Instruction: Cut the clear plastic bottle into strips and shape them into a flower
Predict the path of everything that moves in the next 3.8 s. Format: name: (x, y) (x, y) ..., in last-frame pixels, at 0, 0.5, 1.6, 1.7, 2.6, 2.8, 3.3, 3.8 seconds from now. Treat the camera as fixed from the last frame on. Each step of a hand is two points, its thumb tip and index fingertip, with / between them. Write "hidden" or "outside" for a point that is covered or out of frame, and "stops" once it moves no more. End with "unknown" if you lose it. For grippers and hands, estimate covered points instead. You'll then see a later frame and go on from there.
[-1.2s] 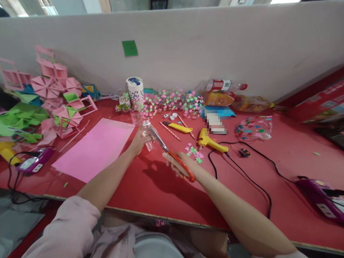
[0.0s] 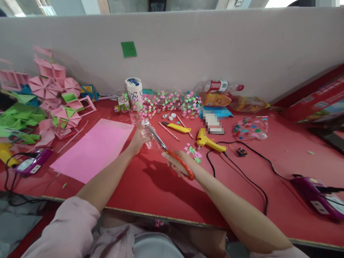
clear plastic bottle top: (147, 133) (149, 135) (137, 128) (137, 127) (136, 129) (136, 129) hidden hidden
left hand: (154, 137)/(148, 124) (150, 128)/(151, 125) (137, 123)/(136, 121) (138, 123)/(137, 121) stops

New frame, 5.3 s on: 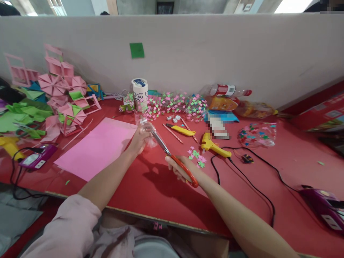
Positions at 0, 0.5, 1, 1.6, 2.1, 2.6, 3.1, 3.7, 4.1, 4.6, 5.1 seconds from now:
clear plastic bottle top: (147, 133) (146, 132) (149, 134) (150, 135) (150, 135) (140, 127) (139, 127) (143, 130) (144, 131) (142, 129) (141, 129)
left hand: (152, 133)/(148, 125) (152, 133)/(147, 124) (154, 135)/(150, 125) (156, 138)/(154, 127) (156, 138)/(152, 126) (144, 127)/(139, 120) (141, 125)/(139, 122) (143, 122)/(144, 124) (147, 126)/(144, 124) (146, 126)/(141, 123) (144, 123)/(140, 121)

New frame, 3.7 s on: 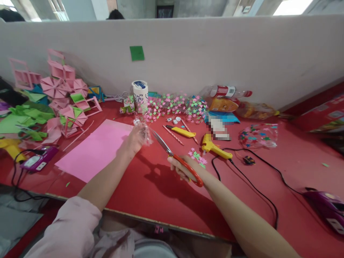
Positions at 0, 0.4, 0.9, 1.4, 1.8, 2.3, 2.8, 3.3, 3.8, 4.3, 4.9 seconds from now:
clear plastic bottle top: (144, 132) (144, 133) (142, 130) (141, 130) (139, 131) (142, 131) (142, 131) (143, 131) (153, 136) (161, 137) (169, 145)
red-handled scissors: (175, 157) (175, 157) (173, 158) (173, 159) (172, 160) (172, 159) (172, 158) (173, 158) (186, 141) (178, 143) (187, 146)
left hand: (143, 123)/(144, 125) (147, 128)/(144, 125) (146, 127)/(141, 125) (144, 125)/(140, 123) (141, 124)/(139, 125) (144, 127)/(142, 125) (145, 126)/(142, 124) (145, 127)/(142, 123) (158, 136)/(152, 128) (166, 144)/(159, 128) (167, 158)/(168, 159)
right hand: (164, 157)/(173, 169) (164, 157)/(173, 169) (162, 158)/(172, 170) (161, 161)/(172, 171) (161, 162)/(173, 172) (161, 159)/(171, 171) (162, 159)/(171, 170) (161, 159)/(171, 170) (170, 146)/(176, 151) (163, 148)/(171, 150) (171, 148)/(176, 156)

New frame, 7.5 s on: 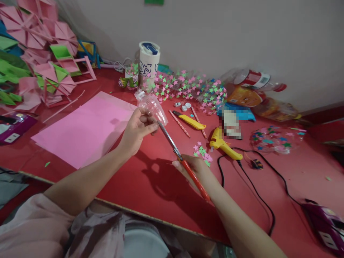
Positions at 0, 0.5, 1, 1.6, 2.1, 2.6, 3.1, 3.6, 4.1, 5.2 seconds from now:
clear plastic bottle top: (152, 108) (148, 107) (153, 111) (157, 116) (156, 113) (161, 119) (163, 124) (162, 121) (162, 122) (145, 106)
left hand: (159, 121)/(149, 116) (151, 111)/(146, 119) (155, 117)/(151, 125) (160, 122)/(155, 130) (158, 118)/(155, 129) (163, 123)/(159, 134) (166, 129)/(160, 139) (164, 130)/(160, 140) (165, 134)/(162, 142) (151, 110)/(145, 116)

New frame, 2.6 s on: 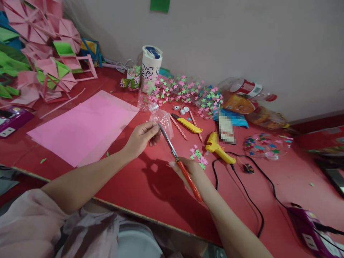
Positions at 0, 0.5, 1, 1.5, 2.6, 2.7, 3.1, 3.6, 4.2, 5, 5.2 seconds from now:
clear plastic bottle top: (161, 121) (163, 125) (162, 123) (162, 124) (146, 107) (146, 107) (148, 108) (148, 108) stops
left hand: (162, 125)/(158, 135) (165, 131)/(159, 140) (164, 132)/(159, 141) (164, 135)/(160, 143) (152, 112)/(146, 117) (153, 114)/(146, 117) (155, 116)/(149, 119) (154, 115)/(148, 119) (149, 110)/(145, 117) (152, 113)/(147, 122) (152, 113)/(146, 122)

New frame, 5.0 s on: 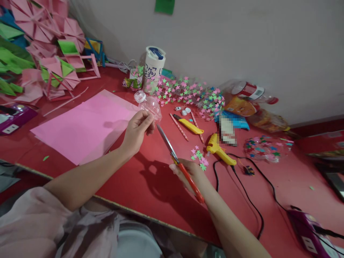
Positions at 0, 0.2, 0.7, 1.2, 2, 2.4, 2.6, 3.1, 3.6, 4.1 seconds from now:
clear plastic bottle top: (149, 107) (149, 107) (151, 109) (153, 110) (151, 113) (156, 119) (153, 122) stops
left hand: (155, 113)/(150, 122) (155, 113)/(149, 122) (155, 116)/(150, 127) (156, 117)/(151, 128) (155, 118)/(147, 125) (157, 122)/(149, 111) (156, 122)/(150, 108) (157, 126)/(152, 108) (157, 127)/(153, 108) (159, 128)/(153, 111)

